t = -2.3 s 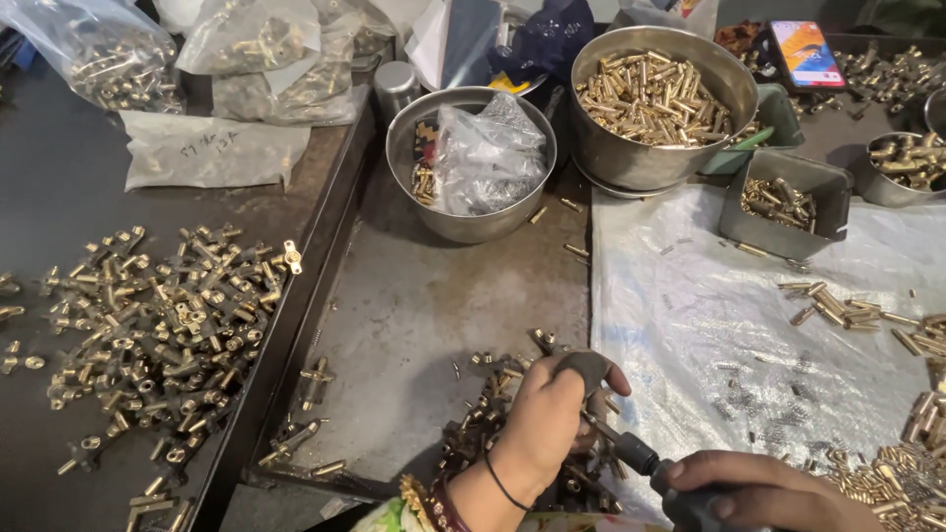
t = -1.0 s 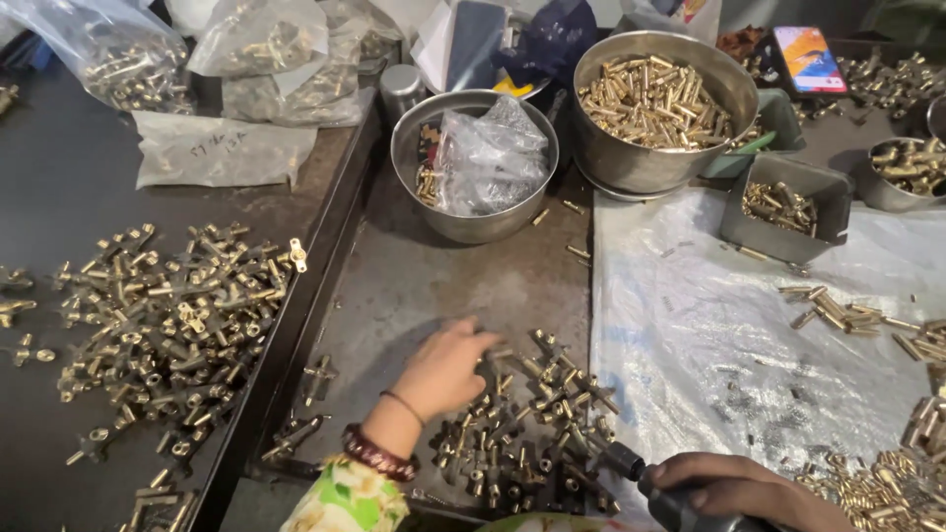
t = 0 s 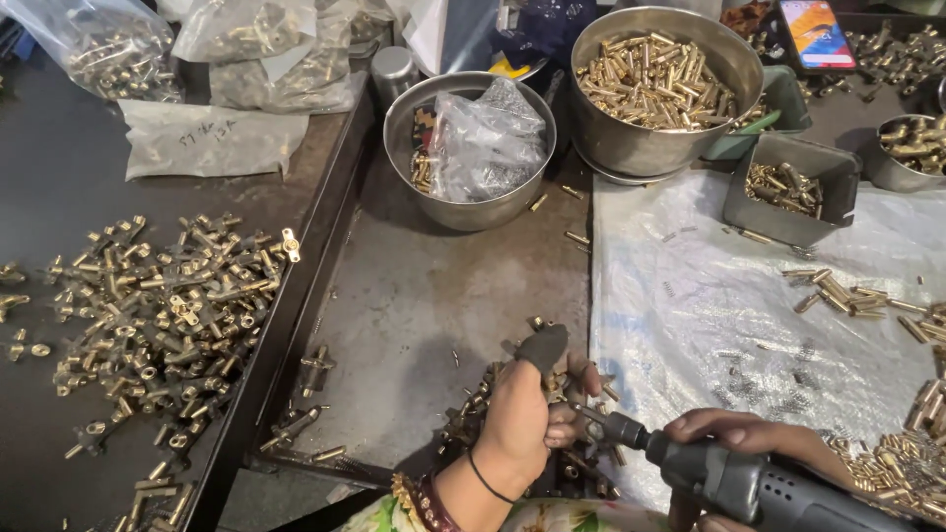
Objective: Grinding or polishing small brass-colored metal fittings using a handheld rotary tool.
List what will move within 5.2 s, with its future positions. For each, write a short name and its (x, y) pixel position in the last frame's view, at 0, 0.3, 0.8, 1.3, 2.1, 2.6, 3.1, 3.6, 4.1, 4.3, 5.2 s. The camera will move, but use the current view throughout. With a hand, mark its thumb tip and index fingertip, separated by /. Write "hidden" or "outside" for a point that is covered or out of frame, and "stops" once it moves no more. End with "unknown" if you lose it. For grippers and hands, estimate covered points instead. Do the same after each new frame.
gray and black rotary tool: (746, 485) (776, 463) (778, 446) (780, 467) (748, 480) (750, 481) (744, 492) (700, 504) (732, 500) (701, 512) (734, 497)
brass fitting with dark flange: (560, 390) (562, 397) (580, 398) hidden hidden hidden hidden hidden hidden hidden hidden
brass fitting with dark flange: hidden hidden hidden hidden (536, 378) (560, 398) (561, 401) (574, 418) hidden hidden (281, 223)
brass fitting with dark flange: (541, 325) (541, 325) (541, 325) (541, 325) (541, 325) (541, 325) (541, 325) (541, 325) (541, 325) (547, 340) (573, 401)
left hand: (552, 335)/(586, 387) (552, 341)/(591, 379) (565, 365)/(590, 376) (361, 283)/(358, 256) (533, 347)/(543, 347) (556, 353)/(590, 394) (559, 355)/(593, 388) (580, 372)/(608, 403) (391, 290)/(394, 239) (545, 348)/(566, 324) (567, 359)/(589, 399)
right hand: (713, 508)/(728, 436) (720, 484)/(726, 414) (734, 460)/(720, 396) (711, 476)/(735, 414) (688, 490)/(716, 430) (688, 493)/(711, 430) (714, 502)/(710, 453) (712, 531)/(702, 512) (753, 505)/(725, 478) (732, 526)/(700, 504) (697, 508)/(710, 455)

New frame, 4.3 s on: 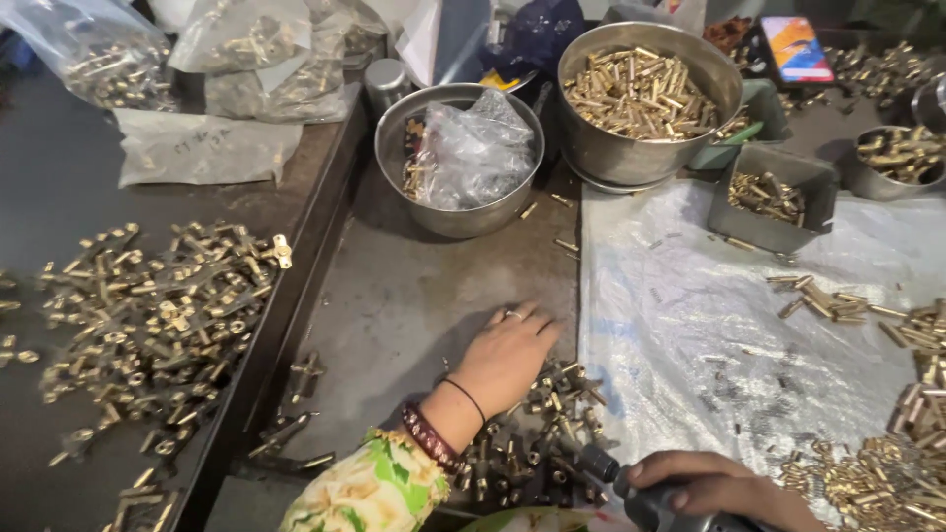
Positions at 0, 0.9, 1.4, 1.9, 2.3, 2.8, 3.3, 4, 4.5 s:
gray and black rotary tool: (683, 510) (716, 494) (759, 468) (764, 445) (762, 457) (747, 471) (733, 489) (631, 504) (631, 504)
brass fitting with dark flange: (534, 341) (554, 400) (551, 395) (569, 402) (567, 405) (546, 405) (542, 404) (553, 423) (545, 424)
left hand: (531, 350)/(552, 327) (552, 360)/(573, 400) (542, 340)/(585, 385) (548, 376)/(580, 379) (540, 361)/(573, 379) (534, 352)/(573, 377) (536, 353)/(579, 377) (567, 378)/(594, 411) (564, 372)/(591, 409)
right hand: (714, 523)/(682, 502) (680, 507)/(691, 454) (696, 499)/(709, 429) (728, 460)/(703, 397) (718, 480)/(710, 411) (694, 489)/(706, 425) (712, 487)/(710, 437) outside/(624, 509) outside/(639, 514)

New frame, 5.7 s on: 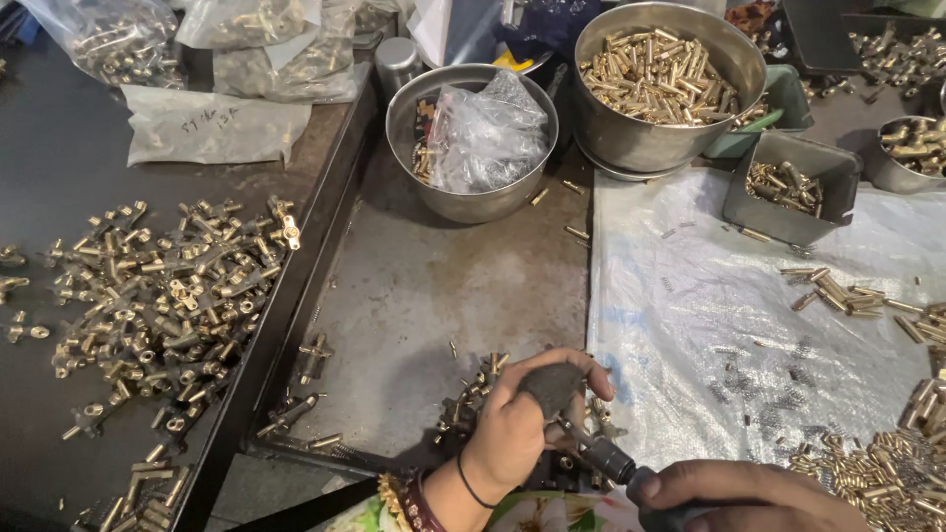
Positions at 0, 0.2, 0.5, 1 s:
gray and black rotary tool: (665, 499) (662, 499) (693, 499) (674, 499)
left hand: (564, 375)/(601, 390) (563, 372)/(599, 389) (438, 336)/(447, 311) (498, 407)/(497, 360)
right hand: outside/(692, 522) outside/(685, 516) (731, 516)/(705, 492) (706, 518)/(688, 501)

